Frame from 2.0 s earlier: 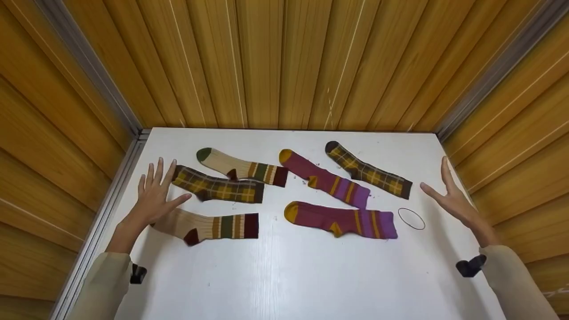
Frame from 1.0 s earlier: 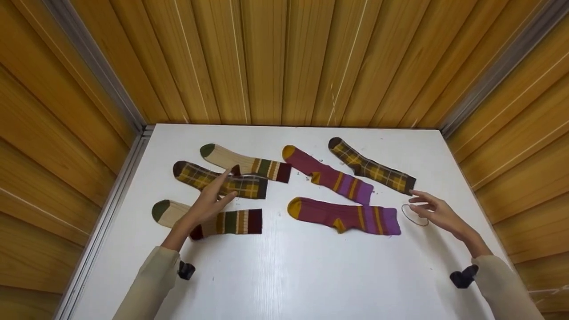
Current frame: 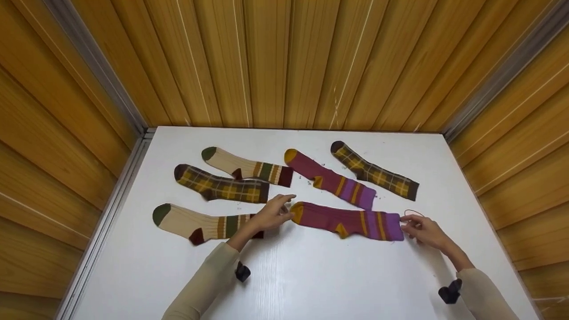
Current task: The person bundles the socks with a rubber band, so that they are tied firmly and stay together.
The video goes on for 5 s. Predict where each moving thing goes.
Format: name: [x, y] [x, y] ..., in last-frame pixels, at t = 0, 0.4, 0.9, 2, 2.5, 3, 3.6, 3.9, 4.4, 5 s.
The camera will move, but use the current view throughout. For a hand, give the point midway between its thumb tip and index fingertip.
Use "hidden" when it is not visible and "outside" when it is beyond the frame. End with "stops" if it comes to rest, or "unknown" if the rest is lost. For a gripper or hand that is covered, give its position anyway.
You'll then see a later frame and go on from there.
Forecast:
maroon and purple striped sock: [345, 220] [345, 221] [345, 222] [330, 239] stops
maroon and purple striped sock: [327, 179] [327, 179] [327, 179] [327, 179] [327, 179] [327, 179] [327, 179] [328, 179] [327, 180] [340, 188]
left hand: [299, 208] [306, 215] [304, 219] [281, 229] [284, 232] [279, 192] [295, 157] [294, 154] [295, 157] [309, 154]
right hand: [405, 227] [403, 225] [399, 223] [382, 233] [381, 241] [389, 216] [377, 198] [375, 195] [374, 201] [393, 193]

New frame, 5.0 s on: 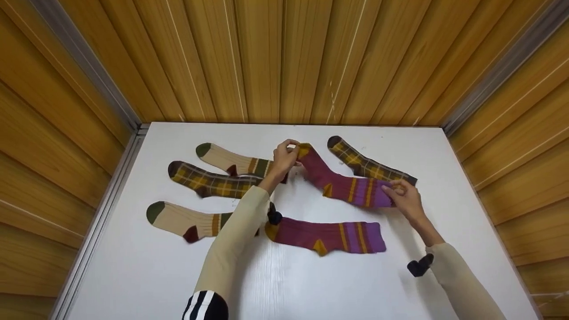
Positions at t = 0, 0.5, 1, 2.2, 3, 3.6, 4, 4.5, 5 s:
maroon and purple striped sock: [336, 184] [340, 193] [336, 212] [324, 237] stops
left hand: [304, 149] [303, 161] [292, 192] [273, 227] [279, 227] [264, 229] [216, 215] [172, 208] [152, 206]
right hand: [390, 189] [401, 195] [396, 207] [381, 229] [375, 235] [382, 232] [368, 219] [319, 210] [273, 213]

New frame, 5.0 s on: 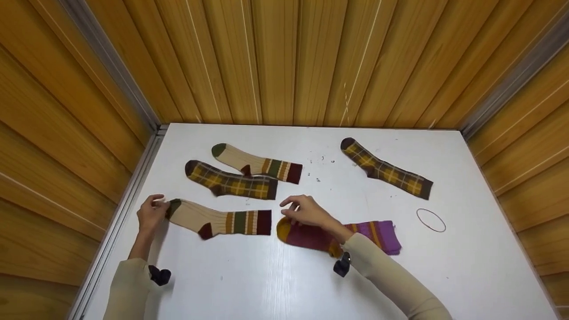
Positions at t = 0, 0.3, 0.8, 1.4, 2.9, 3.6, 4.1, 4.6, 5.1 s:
beige striped sock with green toe: [214, 221] [214, 221] [215, 220] [215, 221] [330, 222] [336, 234] stops
left hand: [170, 202] [171, 204] [172, 208] [173, 206] [280, 210] [288, 229] [286, 225] [293, 230] [290, 229]
right hand: [286, 212] [273, 213] [268, 217] [267, 221] [389, 218] [396, 228] [394, 228] [382, 237] [383, 234]

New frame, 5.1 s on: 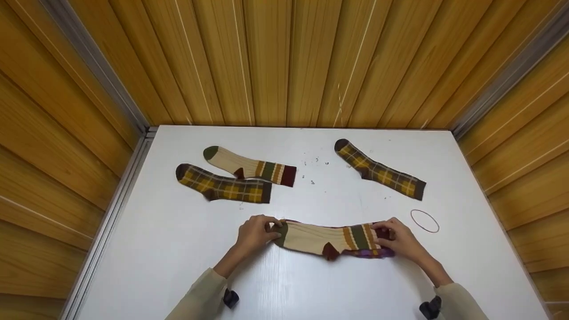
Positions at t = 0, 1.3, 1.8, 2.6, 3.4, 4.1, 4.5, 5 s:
beige striped sock with green toe: [333, 239] [321, 237] [321, 237] [321, 237] [321, 237] hidden hidden hidden
beige striped sock with green toe: [247, 167] [246, 165] [254, 165] [285, 175] [329, 225] [333, 237] stops
left hand: [285, 233] [212, 154] [223, 152] [248, 159] [279, 215] [285, 239] [284, 230] [294, 236]
right hand: [378, 237] [292, 174] [302, 174] [344, 171] [393, 220] [396, 228] [388, 238] [387, 239]

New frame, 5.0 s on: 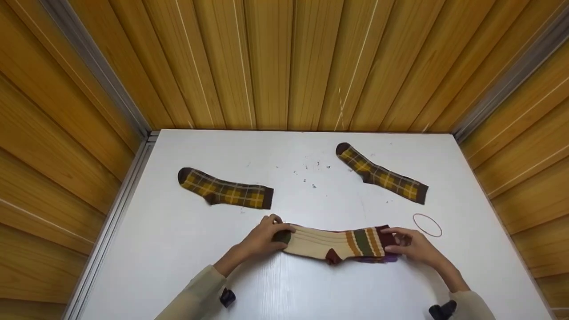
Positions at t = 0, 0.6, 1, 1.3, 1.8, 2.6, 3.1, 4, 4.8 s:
beige striped sock with green toe: [335, 244] [338, 248] [331, 249] [322, 244] [310, 237] stops
brown and yellow plaid sock: [223, 192] [223, 192] [223, 192] [223, 192] [223, 192] [224, 191] [229, 198] [283, 196] [320, 233]
left hand: [295, 241] [293, 241] [289, 238] [280, 234] [217, 194] [188, 178] [197, 184] [247, 169] [271, 223]
right hand: [390, 244] [389, 243] [385, 241] [376, 235] [358, 206] [270, 196] [278, 204] [335, 188] [379, 230]

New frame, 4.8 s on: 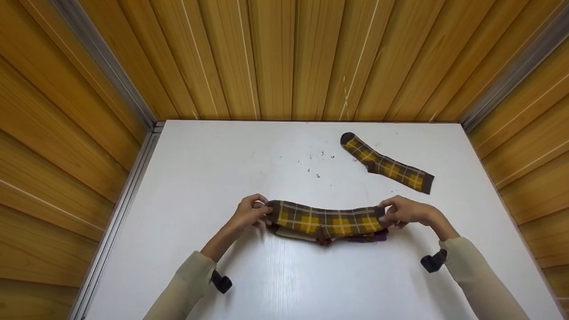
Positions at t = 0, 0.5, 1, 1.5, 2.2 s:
left hand: [275, 211] [276, 221] [284, 217] [283, 222] [315, 164]
right hand: [382, 219] [383, 218] [379, 220] [381, 224] [408, 206]

